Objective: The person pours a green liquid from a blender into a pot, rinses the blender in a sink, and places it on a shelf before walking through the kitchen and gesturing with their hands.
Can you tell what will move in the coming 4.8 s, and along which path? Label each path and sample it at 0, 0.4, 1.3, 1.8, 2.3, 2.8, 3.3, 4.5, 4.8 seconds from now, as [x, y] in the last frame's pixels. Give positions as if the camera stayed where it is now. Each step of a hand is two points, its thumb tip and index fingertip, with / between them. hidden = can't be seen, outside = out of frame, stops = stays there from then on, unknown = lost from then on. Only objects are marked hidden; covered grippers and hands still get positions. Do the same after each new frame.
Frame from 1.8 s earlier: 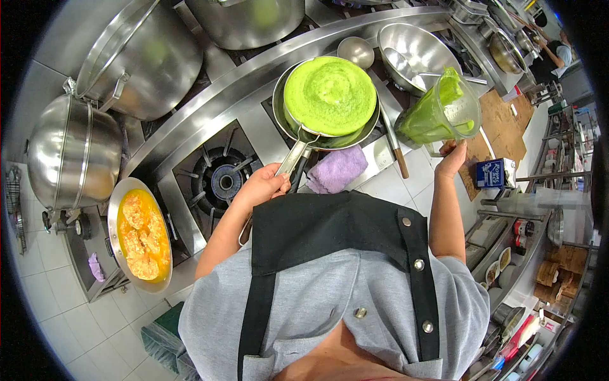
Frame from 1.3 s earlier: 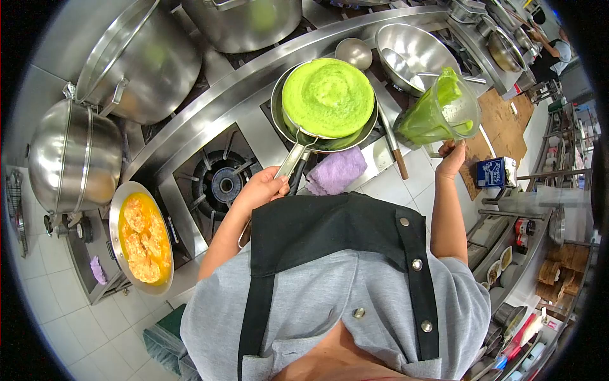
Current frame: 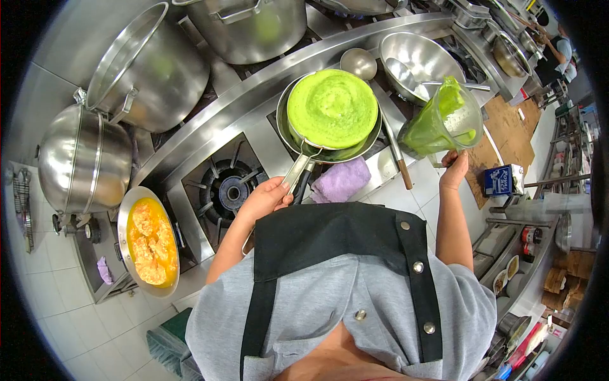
right hand: [465, 150]/[453, 155] [465, 150]/[452, 154] [464, 149]/[454, 156] [464, 149]/[455, 157] [465, 151]/[452, 154] [464, 149]/[453, 155] [422, 175]/[430, 174] [433, 173]/[437, 169] [472, 159]/[467, 155]

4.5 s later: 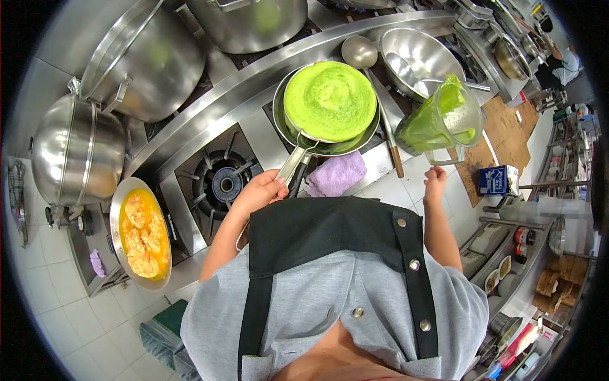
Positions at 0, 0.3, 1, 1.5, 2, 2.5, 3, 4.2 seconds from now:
metal strainer with green puree: [330, 102] [329, 103] [330, 104] [332, 104] [334, 104] [333, 104] [333, 106] [344, 93]
left hand: [284, 178]/[291, 181] [284, 180]/[290, 181] [282, 179]/[287, 182] [285, 177]/[286, 183] [285, 177]/[288, 183] [286, 181]/[289, 186] [285, 183]/[289, 187] [267, 187]/[278, 183]
right hand: [430, 170]/[433, 166] [469, 158]/[465, 154] [485, 147]/[480, 141] stops

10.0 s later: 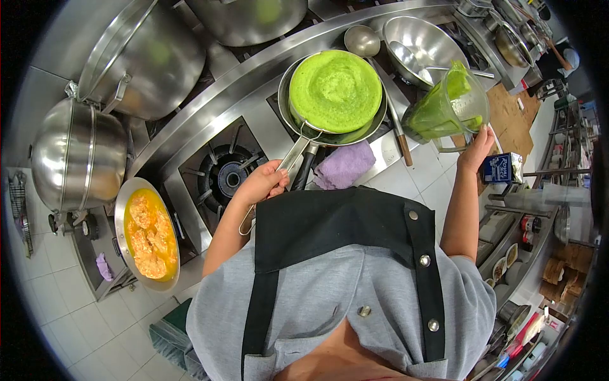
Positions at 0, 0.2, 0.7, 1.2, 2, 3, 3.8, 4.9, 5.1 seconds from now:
clear blender jar: [447, 106] [447, 106] [447, 106] [448, 105] [421, 92] [377, 35] [401, 59] [165, 367] [156, 371]
left hand: [287, 171]/[292, 171] [287, 171]/[292, 173] [281, 166]/[291, 164] [262, 164]/[286, 167] [233, 187]/[252, 184] [226, 224]/[229, 216] [269, 310]/[265, 305] outside outside/[152, 380]
right hand: [485, 127]/[483, 125] [485, 127]/[483, 125] [484, 128]/[483, 126] [472, 137]/[466, 137] [415, 63]/[437, 59] [327, 23]/[330, 1] [401, 28]/[410, 14] [156, 368]/[156, 365] [148, 369]/[147, 365]

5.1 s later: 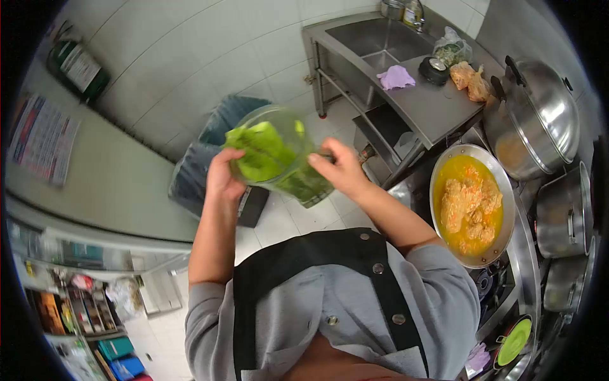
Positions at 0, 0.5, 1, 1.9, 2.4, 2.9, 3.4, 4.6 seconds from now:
clear blender jar: [279, 154] [297, 22] outside [380, 34] [385, 38] [382, 33] stops
chrome faucet handle: hidden [416, 20] [416, 20] [406, 14] stops
left hand: [241, 149]/[253, 136] [271, 20]/[278, 10] outside [375, 30]/[381, 27] [387, 33]/[390, 32] [378, 34]/[377, 32] [379, 37]/[376, 36] [375, 42]/[376, 48]
right hand: [314, 157]/[323, 158] [323, 36]/[332, 41] [376, 7]/[380, 8] [397, 10]/[400, 12] [389, 24]/[388, 24] stops

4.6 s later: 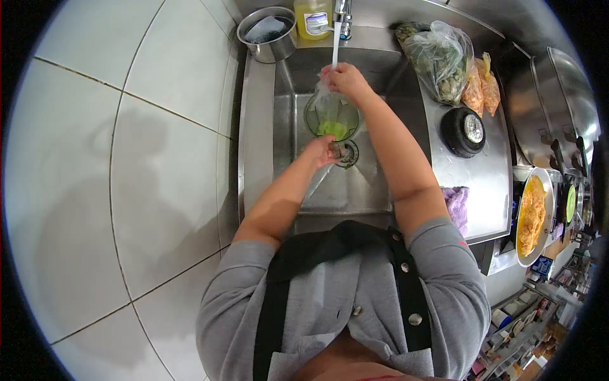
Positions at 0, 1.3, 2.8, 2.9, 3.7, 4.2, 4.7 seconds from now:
clear blender jar: [332, 114] [359, 159] [332, 87] [330, 89] [380, 118] [442, 156] [446, 212]
chrome faucet handle: [331, 29] [331, 29] [331, 29] [331, 29] [331, 29] [343, 32] [347, 29]
left hand: [332, 133]/[336, 137] [339, 130]/[341, 134] [305, 56]/[302, 56] [301, 60]/[301, 61] [357, 68]/[359, 73] [338, 31]/[339, 26] [321, 134]/[319, 123]
right hand: [329, 75]/[327, 74] [326, 141]/[324, 123] [342, 114]/[355, 96] [343, 113]/[356, 94] [358, 89]/[359, 86] [363, 160]/[364, 156] [429, 186]/[429, 168]

